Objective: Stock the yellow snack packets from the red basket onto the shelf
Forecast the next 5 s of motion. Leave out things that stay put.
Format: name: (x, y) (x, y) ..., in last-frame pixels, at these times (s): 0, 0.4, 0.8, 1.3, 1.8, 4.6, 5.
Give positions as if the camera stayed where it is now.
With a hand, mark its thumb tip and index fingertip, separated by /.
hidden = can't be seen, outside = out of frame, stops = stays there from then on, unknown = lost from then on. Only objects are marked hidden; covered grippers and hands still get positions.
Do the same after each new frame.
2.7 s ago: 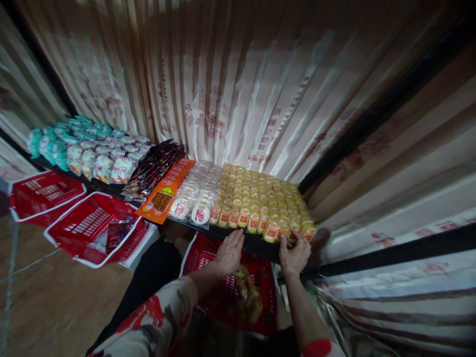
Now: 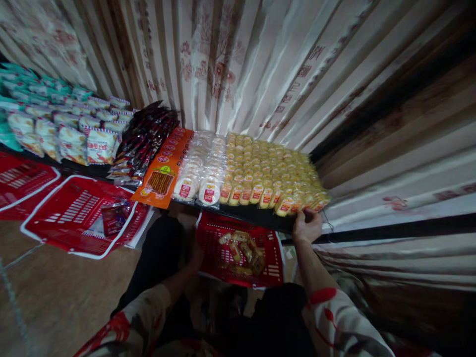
red shopping basket with yellow snack packets: (239, 252) (242, 248) (243, 245) (245, 241) (245, 241) hidden hidden
right hand: (301, 211)/(305, 209) (301, 211)/(305, 209) (301, 211)/(305, 211) (308, 212)/(306, 213) (266, 158)/(265, 157) (215, 130)/(214, 131) (211, 132)/(210, 135)

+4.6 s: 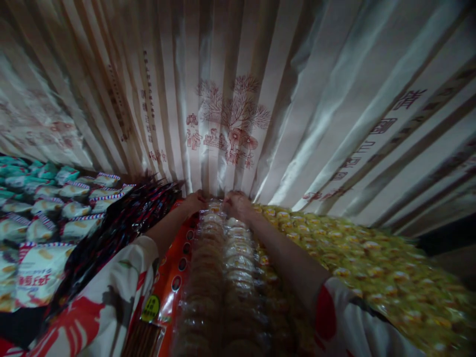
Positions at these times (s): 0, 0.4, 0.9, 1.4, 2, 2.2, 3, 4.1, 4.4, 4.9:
row of clear-wrapped round white cakes: (206, 268) (205, 271) (205, 272) (205, 274) (205, 275) (205, 277) (203, 281) (201, 287) stops
right hand: (224, 204)/(224, 204) (220, 209)/(219, 212) (222, 208)/(220, 210) (218, 211)/(218, 212) (219, 209)/(218, 208) (217, 213)/(217, 213) (219, 217)/(219, 216) (218, 225)/(217, 224) (214, 229)/(214, 226) (218, 227)/(216, 227)

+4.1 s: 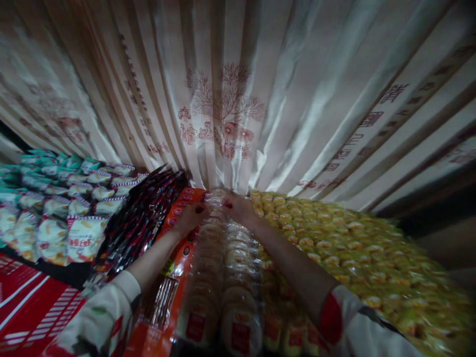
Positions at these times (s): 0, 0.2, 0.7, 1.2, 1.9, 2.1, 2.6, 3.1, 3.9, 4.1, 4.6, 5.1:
left hand: (209, 210)/(207, 212) (209, 211)/(209, 212) (207, 207)/(203, 208) (207, 220)/(211, 219) unknown
right hand: (222, 208)/(221, 207) (218, 211)/(218, 208) (222, 209)/(220, 209) (218, 213)/(217, 212) (220, 217)/(221, 218) (219, 219)/(220, 218) (219, 224)/(219, 225) (217, 225)/(218, 224) (216, 232)/(217, 231) (213, 238)/(216, 234) (216, 241)/(216, 242) (216, 249)/(217, 249)

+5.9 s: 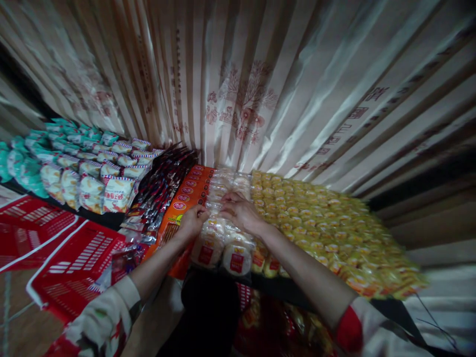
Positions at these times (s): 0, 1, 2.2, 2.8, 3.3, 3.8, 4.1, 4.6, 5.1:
left hand: (207, 213)/(207, 216) (206, 220)/(204, 221) (202, 226)/(200, 228) (223, 195)/(225, 193) (241, 173)/(242, 175) unknown
right hand: (220, 213)/(222, 214) (218, 224)/(218, 220) (215, 242)/(216, 238) (247, 185)/(243, 186) (251, 175)/(248, 176) (251, 176)/(247, 176) (251, 174)/(247, 175) (254, 176)/(249, 178) (250, 178)/(249, 180)

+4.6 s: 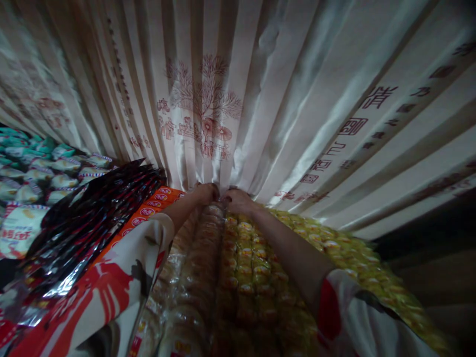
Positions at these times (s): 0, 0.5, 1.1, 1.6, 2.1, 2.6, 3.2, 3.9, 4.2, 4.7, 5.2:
left hand: (212, 200)/(216, 203) (213, 203)/(215, 204) (210, 200)/(213, 202) (207, 202)/(210, 202) (209, 197)/(213, 197) (210, 199)/(213, 200) (211, 209)/(209, 207) (213, 207)/(209, 204) (214, 214)/(212, 211) (210, 212)/(208, 212) (208, 212)/(207, 212)
right hand: (227, 203)/(222, 204) (222, 204)/(222, 207) (218, 205)/(223, 210) (220, 205)/(222, 210) (222, 202)/(222, 204) (218, 214)/(217, 214) (218, 209)/(221, 213) (208, 219)/(215, 220) (214, 215)/(216, 214) (213, 219)/(213, 217) (214, 224)/(212, 227)

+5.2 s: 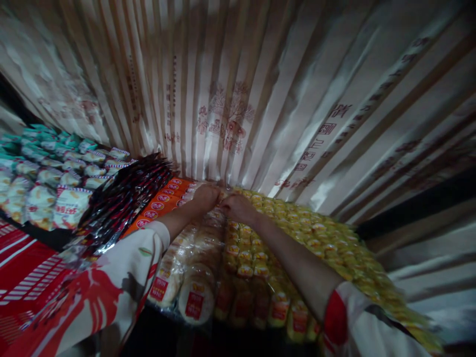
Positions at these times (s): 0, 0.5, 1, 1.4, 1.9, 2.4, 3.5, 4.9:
left hand: (217, 199)/(216, 199) (213, 203)/(212, 203) (214, 202)/(213, 204) (210, 211)/(207, 212) (213, 207)/(210, 207) (212, 208)/(209, 208) (207, 218)/(207, 216) (206, 227)/(205, 228)
right hand: (223, 208)/(220, 211) (222, 205)/(220, 206) (219, 216)/(218, 217) (220, 215)/(220, 216) (217, 213)/(216, 211) (212, 222)/(216, 225) (213, 230)/(213, 231) (213, 235)/(214, 233)

